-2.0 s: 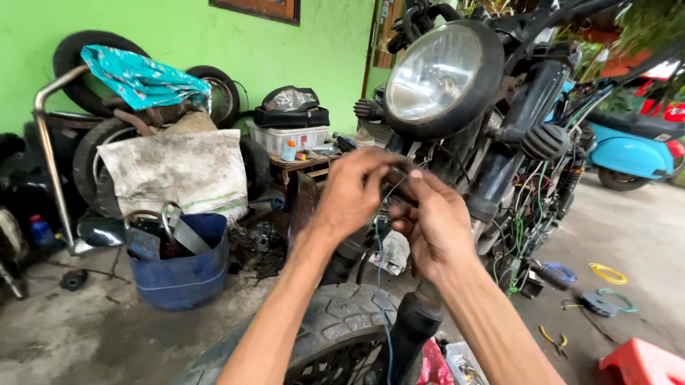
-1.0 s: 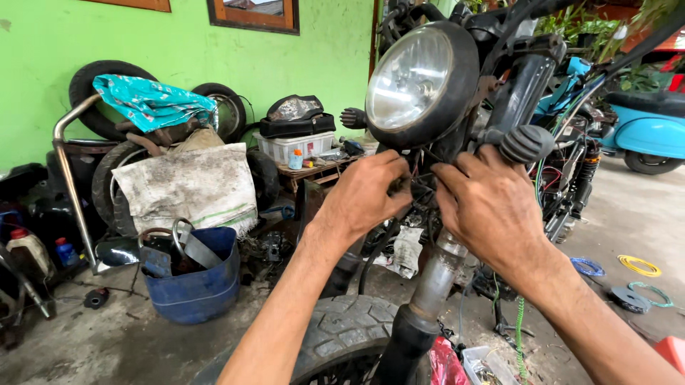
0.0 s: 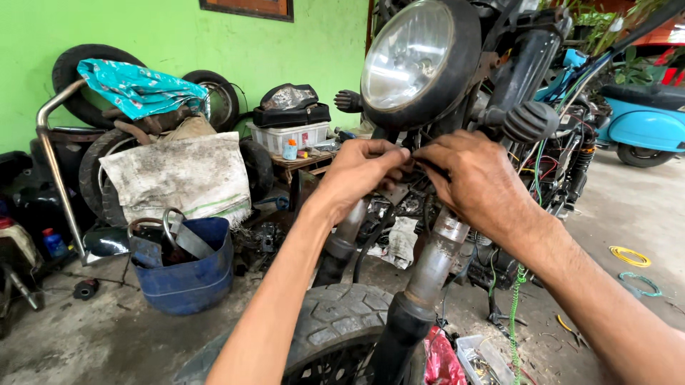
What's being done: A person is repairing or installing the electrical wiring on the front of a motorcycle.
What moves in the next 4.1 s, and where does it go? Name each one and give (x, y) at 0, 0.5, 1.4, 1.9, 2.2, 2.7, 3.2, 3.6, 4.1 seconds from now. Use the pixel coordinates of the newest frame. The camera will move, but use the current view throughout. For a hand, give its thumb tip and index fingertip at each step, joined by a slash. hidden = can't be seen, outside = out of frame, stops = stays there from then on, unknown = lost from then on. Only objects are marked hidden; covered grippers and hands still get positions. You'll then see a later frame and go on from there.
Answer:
left hand: (408, 155)/(410, 163) (414, 162)/(412, 157) (408, 162)/(412, 163) (417, 163)/(412, 161) (413, 163)/(413, 159) stops
right hand: (424, 167)/(419, 162) (424, 161)/(427, 163) (423, 164)/(417, 159) (425, 159)/(423, 156) (427, 168)/(426, 162) (425, 171)/(425, 171) stops

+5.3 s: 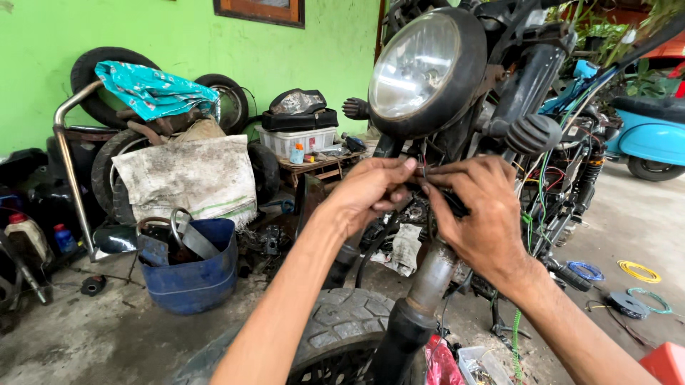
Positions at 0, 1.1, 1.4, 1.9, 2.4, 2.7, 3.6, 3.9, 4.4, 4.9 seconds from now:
thin blue electrical wire: (422, 180) (421, 185) (422, 186) (428, 183) (440, 180) (441, 182) (465, 214) (459, 254) (443, 276) (443, 276)
left hand: (413, 165)/(420, 172) (418, 170)/(422, 173) (416, 170)/(423, 173) (414, 176)/(423, 161) (427, 167)/(437, 164) (427, 165)/(435, 172) (436, 198)/(438, 180) (450, 221)/(461, 211) unknown
right hand: (427, 183)/(429, 182) (423, 193)/(426, 194) (423, 193)/(427, 193) (431, 193)/(433, 189) (450, 187)/(453, 184) (447, 187)/(450, 184) (480, 246)/(475, 227) (461, 273)/(461, 267) (517, 287)/(522, 294) (519, 247)/(546, 272)

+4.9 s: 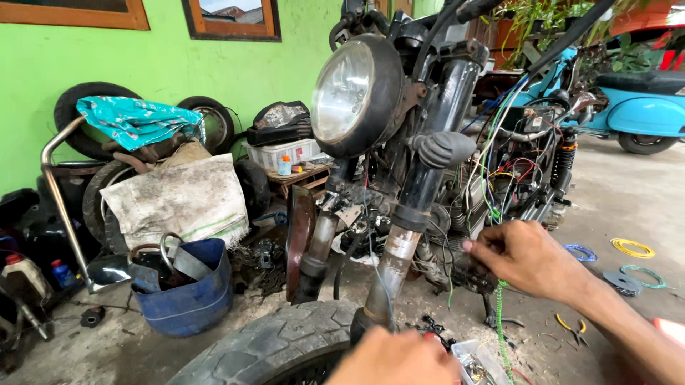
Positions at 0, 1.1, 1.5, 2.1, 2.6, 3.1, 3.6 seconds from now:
thin blue electrical wire: (380, 280) (380, 280) (407, 279) (447, 277) (472, 299) (488, 289) (376, 287)
left hand: (447, 376)/(424, 363) (377, 314)/(365, 293) (356, 303)/(389, 286) (418, 283)/(436, 268) (406, 290)/(426, 279) (452, 299)/(455, 278) (447, 326)/(444, 325)
right hand: (468, 246)/(494, 268) (489, 246)/(514, 257) (466, 299)/(503, 303) (456, 299)/(489, 310) (532, 335)/(558, 343) (527, 297)/(554, 314) (483, 344)/(495, 373)

